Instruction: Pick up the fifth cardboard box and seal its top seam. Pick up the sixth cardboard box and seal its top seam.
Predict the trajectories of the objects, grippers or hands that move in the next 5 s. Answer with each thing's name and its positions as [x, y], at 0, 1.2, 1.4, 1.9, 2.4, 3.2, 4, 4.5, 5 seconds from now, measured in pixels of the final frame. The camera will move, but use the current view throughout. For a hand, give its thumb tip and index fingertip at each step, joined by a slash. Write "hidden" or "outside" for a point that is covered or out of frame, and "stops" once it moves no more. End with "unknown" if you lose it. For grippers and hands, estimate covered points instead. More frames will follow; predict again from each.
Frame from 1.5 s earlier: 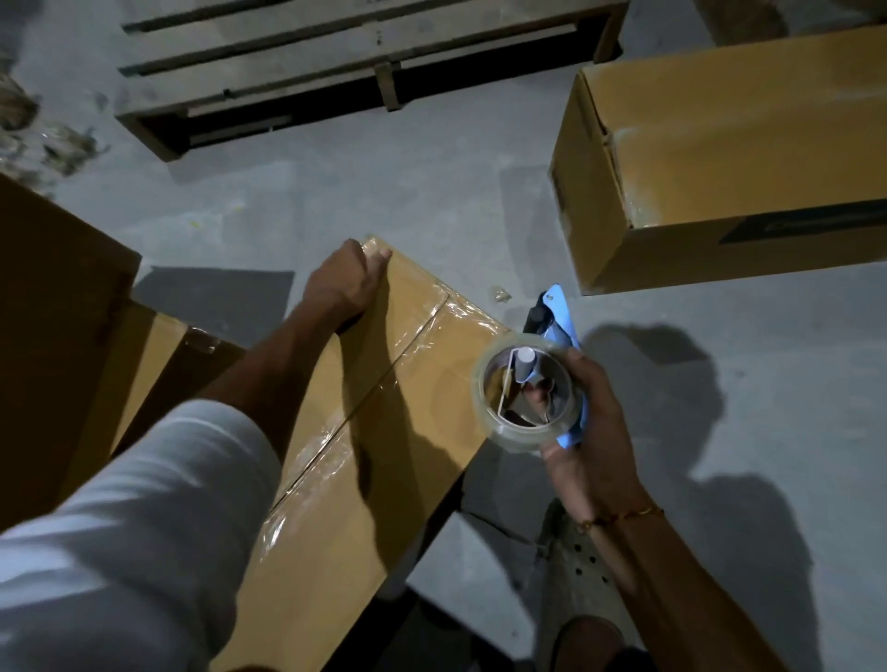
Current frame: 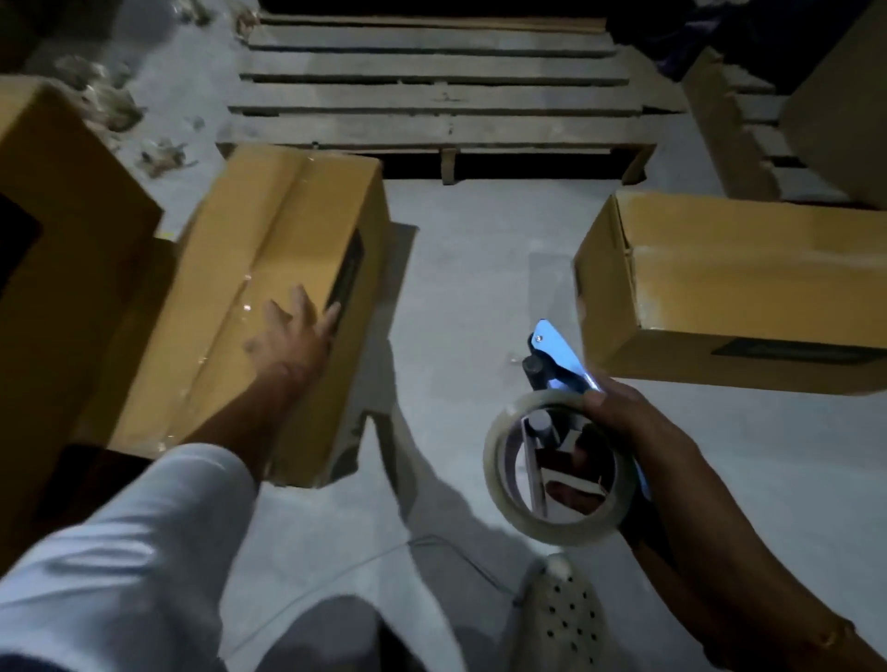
blue tape dispenser with clear tape roll: [561, 443] [735, 426] [736, 417] [736, 408] [625, 495] [384, 570] outside [420, 575] [456, 510]
brown Crompton cardboard box with torn corner: [741, 291] [811, 285] [802, 285] [780, 300] [525, 487] [510, 498] stops
left hand: [330, 345]/[338, 307] [647, 276]/[632, 268] [638, 275]/[624, 276] [628, 297]/[616, 321] [307, 544]/[303, 609] [297, 552]/[280, 497] [246, 569]/[237, 595] [232, 509]/[236, 518] [250, 520]/[257, 531]
right hand: [573, 409]/[557, 371] [776, 398]/[734, 375] [773, 396]/[741, 372] [767, 383]/[754, 359] [637, 455]/[613, 420] [378, 529]/[350, 491] outside/[323, 627] unknown

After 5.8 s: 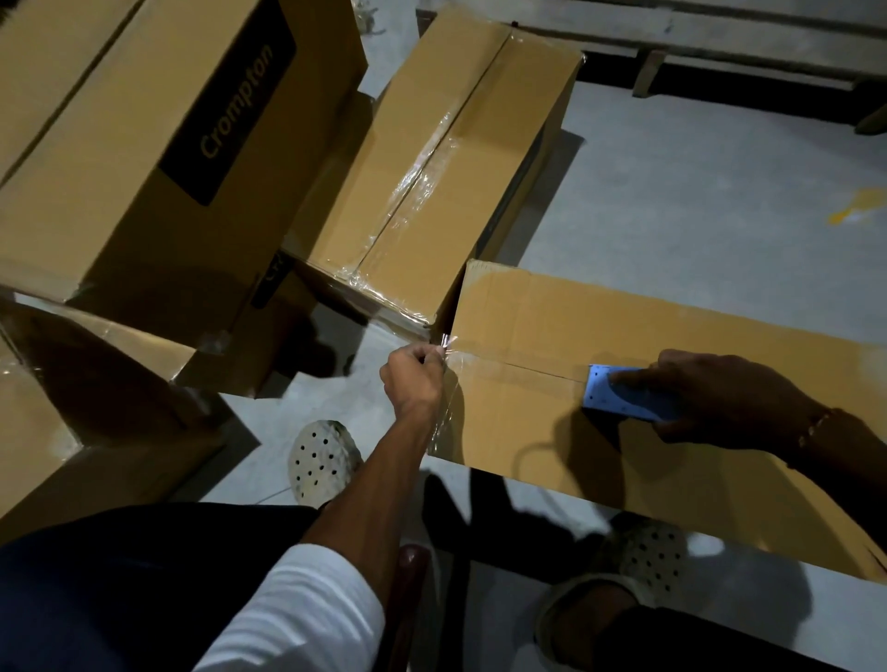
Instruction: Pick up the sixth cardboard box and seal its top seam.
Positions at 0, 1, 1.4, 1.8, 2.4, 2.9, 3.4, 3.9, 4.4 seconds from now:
blue tape dispenser with clear tape roll: [626, 395] [625, 396] [624, 395] [692, 418] [798, 441] [799, 436] [795, 434] [796, 429] [804, 436]
left hand: [432, 350]/[445, 358] [453, 362]/[439, 412] [491, 359]/[440, 335] [490, 360]/[439, 337] [546, 400]/[505, 356] [550, 405]/[508, 360] [667, 464]/[653, 402] [581, 395]/[547, 344] [731, 472]/[719, 410]
right hand: [651, 427]/[614, 367] [643, 427]/[611, 366] [641, 423]/[610, 369] [714, 449]/[672, 393] [813, 479]/[773, 403] [820, 471]/[781, 395] [807, 463]/[779, 401] [815, 461]/[786, 403] [837, 469]/[790, 411]

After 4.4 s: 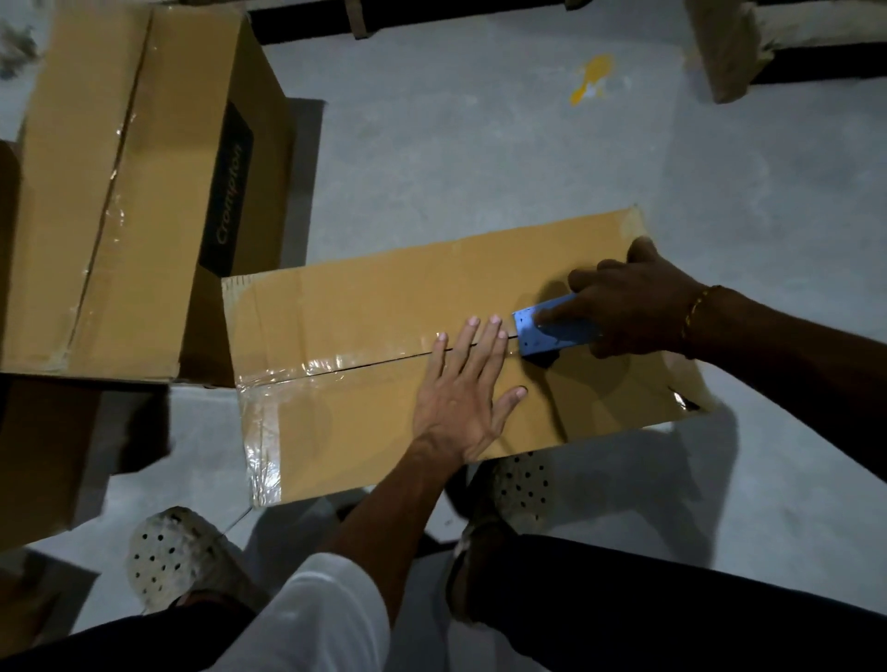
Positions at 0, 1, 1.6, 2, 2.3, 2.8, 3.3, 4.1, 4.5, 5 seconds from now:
blue tape dispenser with clear tape roll: [552, 328] [698, 304] [729, 301] [727, 295] [717, 294] [744, 312] [773, 331] [472, 363] [432, 408] [427, 411]
brown Crompton cardboard box with torn corner: [455, 353] [455, 353] [455, 353] [455, 353] [455, 353] [455, 353] [455, 353] [461, 354] [572, 310] [600, 292]
left hand: [518, 387]/[496, 332] [649, 369]/[639, 306] [643, 366]/[635, 302] [656, 365]/[665, 307] [659, 365]/[678, 309] [653, 370]/[684, 311] [640, 344]/[664, 264] [271, 415]/[267, 438] [422, 442]/[414, 445] [359, 334]/[385, 367]
right hand: [583, 348]/[535, 310] [726, 315]/[681, 287] [763, 309]/[707, 280] [770, 299]/[708, 279] [760, 291]/[714, 276] [731, 288]/[732, 282] [769, 328]/[788, 274] [471, 339]/[423, 285] [440, 374]/[404, 331] [422, 428]/[392, 346]

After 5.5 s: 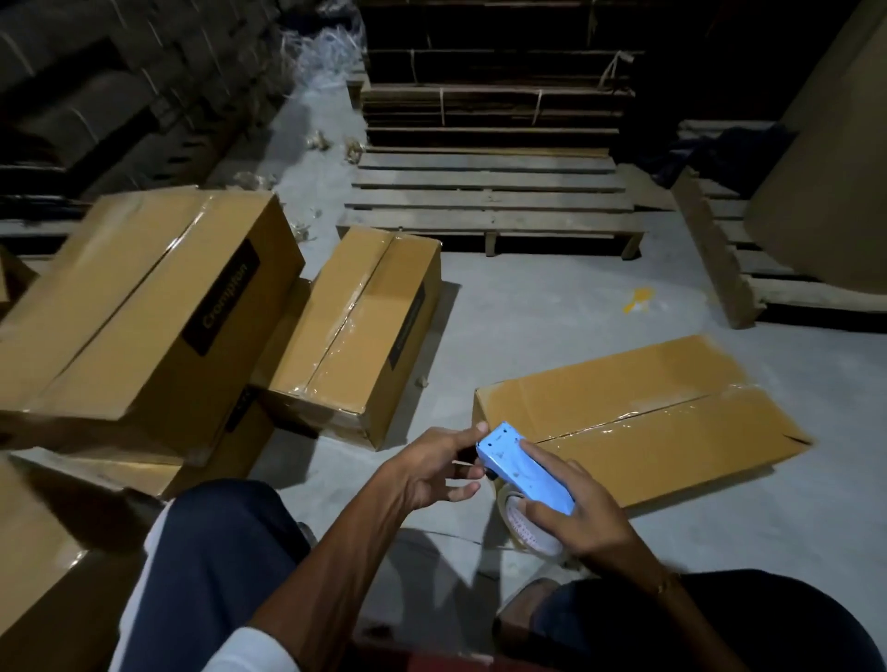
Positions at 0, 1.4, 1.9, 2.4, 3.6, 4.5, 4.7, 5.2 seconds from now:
blue tape dispenser with clear tape roll: [528, 488] [520, 531] [531, 479] [514, 474] [511, 470] [505, 472] [505, 472] [522, 508]
left hand: [493, 424]/[497, 451] [468, 470]/[485, 470] [473, 390]/[481, 394] [479, 392]/[476, 392] [476, 390]/[475, 392] [483, 381]/[476, 376] [490, 392]/[482, 380] [505, 419]/[484, 384]
right hand: [520, 506]/[523, 442] [510, 571]/[522, 487] [522, 499]/[534, 458] [505, 493]/[519, 460] [501, 485]/[517, 456] [498, 486]/[511, 459] [498, 484]/[511, 459] [503, 515]/[525, 497]

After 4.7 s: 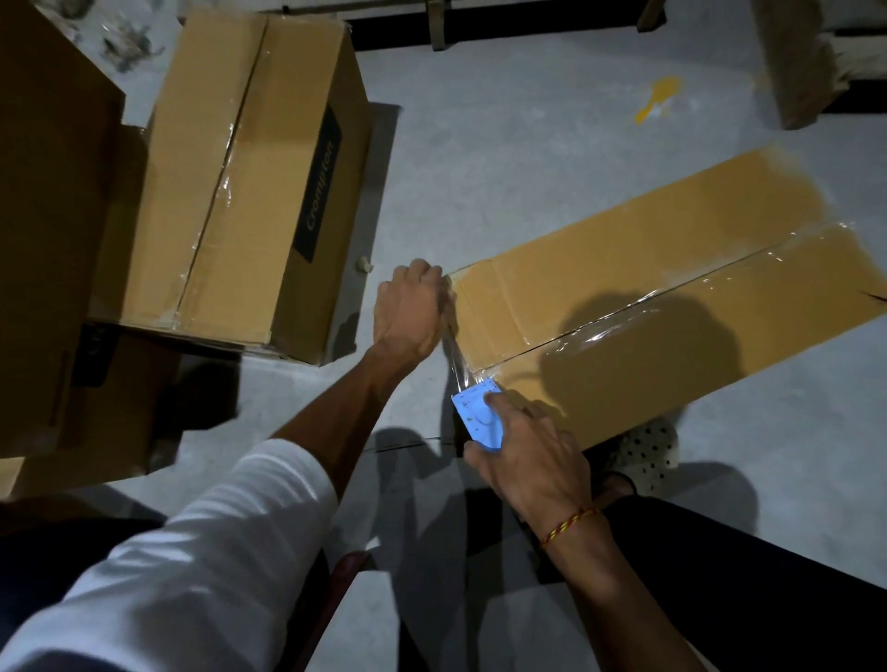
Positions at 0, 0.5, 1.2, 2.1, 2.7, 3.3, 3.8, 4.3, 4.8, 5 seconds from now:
blue tape dispenser with clear tape roll: [480, 416] [507, 468] [512, 476] [522, 514] [560, 546] [571, 423] [570, 419] [594, 409] [577, 406] [478, 460]
brown Crompton cardboard box with torn corner: [657, 295] [657, 295] [657, 295] [657, 295] [657, 295] [657, 295] [657, 295] [657, 295] [662, 293] [572, 329]
left hand: [451, 287]/[438, 268] [477, 324]/[442, 273] [512, 414]/[469, 338] [512, 408]/[470, 336] [537, 473]/[476, 362] [499, 355]/[451, 315] [481, 317]/[455, 310] [510, 403]/[517, 426] [471, 302]/[439, 291] [393, 315]/[357, 344]
right hand: [470, 439]/[488, 392] [481, 488]/[510, 444] [501, 502]/[519, 453] [501, 533]/[527, 489] [533, 551]/[562, 541] [602, 392]/[578, 390] [599, 385]/[588, 382] [630, 378]/[615, 373] [607, 377]/[597, 374] [504, 427]/[502, 432]

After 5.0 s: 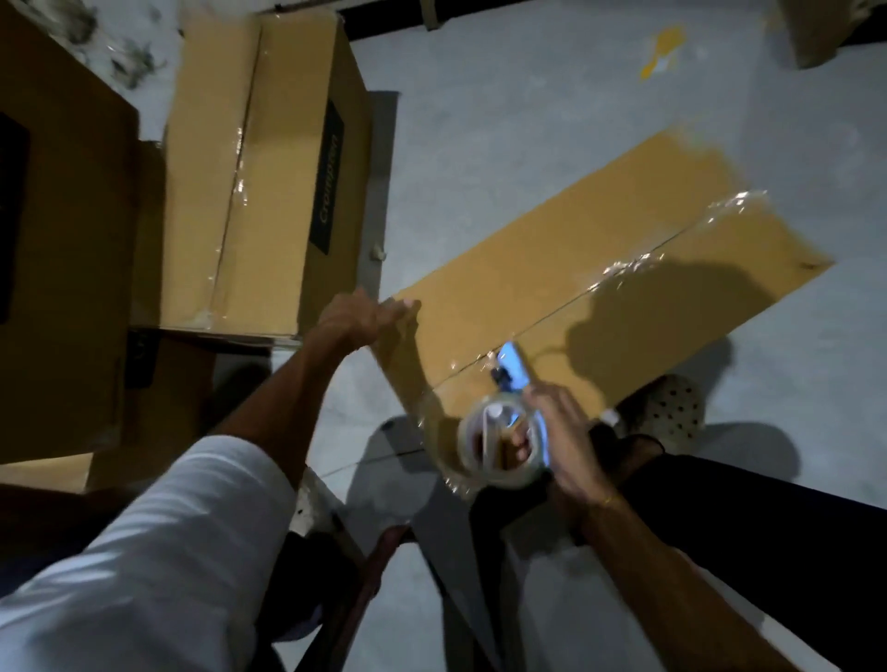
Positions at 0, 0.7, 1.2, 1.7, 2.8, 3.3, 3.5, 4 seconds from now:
blue tape dispenser with clear tape roll: [504, 427] [560, 427] [654, 326] [845, 419] [764, 312] stops
brown Crompton cardboard box with torn corner: [589, 298] [492, 381] [470, 377] stops
left hand: [412, 297]/[381, 328] [487, 321]/[454, 271] [527, 252]/[563, 309] [675, 303]/[693, 317] [574, 169]/[579, 178] [568, 174]/[581, 171] stops
right hand: [527, 395]/[526, 399] [568, 382]/[554, 389] [645, 296]/[629, 272] [806, 449]/[821, 320] [751, 329]/[757, 287] [754, 327]/[758, 286] [758, 323]/[761, 280] [749, 324]/[755, 281]

